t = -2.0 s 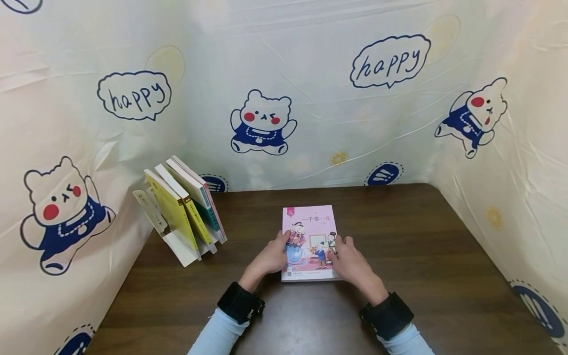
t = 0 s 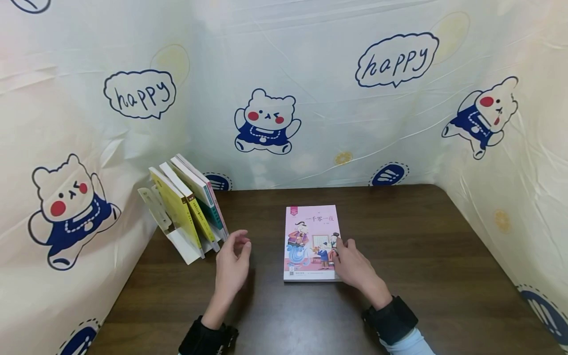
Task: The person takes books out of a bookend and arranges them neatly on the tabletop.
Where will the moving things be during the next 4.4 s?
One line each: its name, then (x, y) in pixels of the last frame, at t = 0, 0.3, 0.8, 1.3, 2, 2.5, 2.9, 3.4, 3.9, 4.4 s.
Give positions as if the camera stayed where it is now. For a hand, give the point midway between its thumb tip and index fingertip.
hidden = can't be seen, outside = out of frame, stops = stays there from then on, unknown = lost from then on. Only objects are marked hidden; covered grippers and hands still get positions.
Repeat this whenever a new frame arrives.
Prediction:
left hand: (240, 238) (225, 234) (202, 232) (190, 232) (180, 229) (176, 223) (176, 220) (172, 217) stops

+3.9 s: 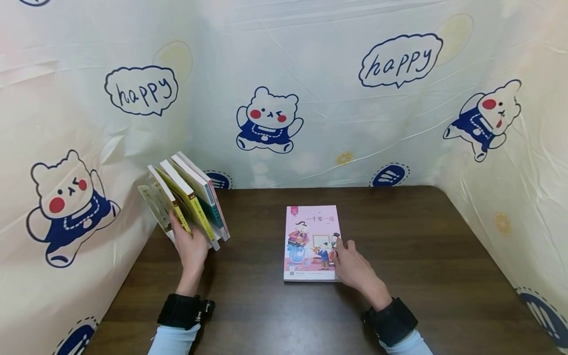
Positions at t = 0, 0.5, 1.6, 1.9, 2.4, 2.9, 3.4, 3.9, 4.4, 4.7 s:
left hand: (171, 216) (171, 214) (171, 218) (172, 217) (171, 219) (171, 222) (170, 224) (169, 226) stops

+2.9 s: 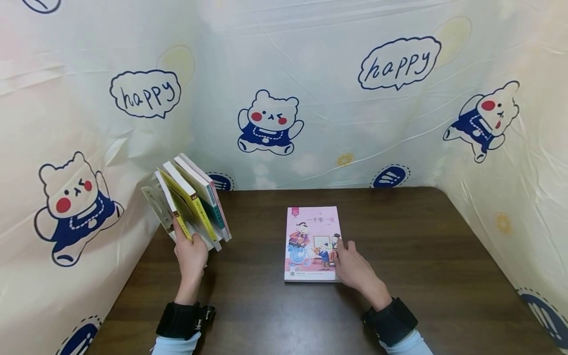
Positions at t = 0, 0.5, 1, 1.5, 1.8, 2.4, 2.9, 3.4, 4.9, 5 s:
yellow book with a lion on the cover: (177, 209) (179, 210) (178, 211) (177, 212) (176, 213) (173, 215) (171, 216) (168, 218) (173, 226) (179, 226)
left hand: (173, 222) (173, 224) (172, 226) (172, 228) (171, 229) (170, 231) (169, 234) (168, 238) (176, 248) (179, 248)

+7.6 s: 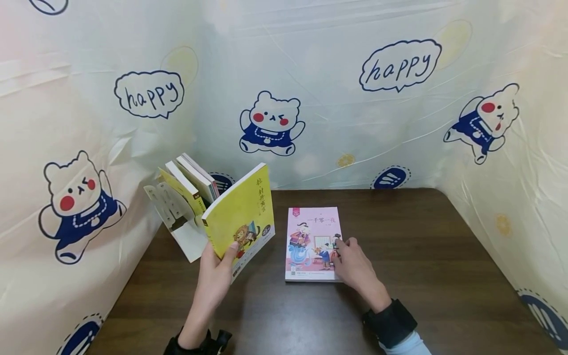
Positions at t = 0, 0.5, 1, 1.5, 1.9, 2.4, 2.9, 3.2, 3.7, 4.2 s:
yellow book with a lion on the cover: (241, 222) (249, 220) (257, 220) (267, 222) (271, 223) (270, 226) (272, 225) stops
left hand: (228, 234) (233, 234) (240, 235) (249, 236) (253, 238) (251, 234) (253, 230) (253, 230) (251, 228) (246, 232)
right hand: (326, 250) (316, 242) (303, 234) (288, 225) (287, 223) (287, 226) (290, 227) (291, 228) stops

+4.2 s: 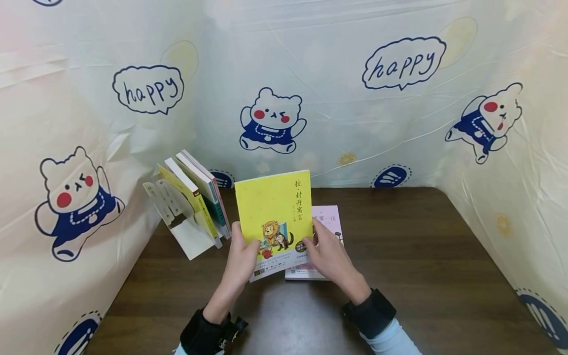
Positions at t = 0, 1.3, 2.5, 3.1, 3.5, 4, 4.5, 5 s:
yellow book with a lion on the cover: (276, 223) (286, 222) (298, 224) (303, 226) (306, 227) (310, 230) (312, 231) (314, 233)
left hand: (246, 230) (252, 226) (259, 224) (267, 231) (270, 234) (275, 236) (277, 238) (279, 238)
right hand: (294, 230) (305, 229) (316, 230) (321, 231) (323, 232) (323, 233) (326, 235) (328, 235)

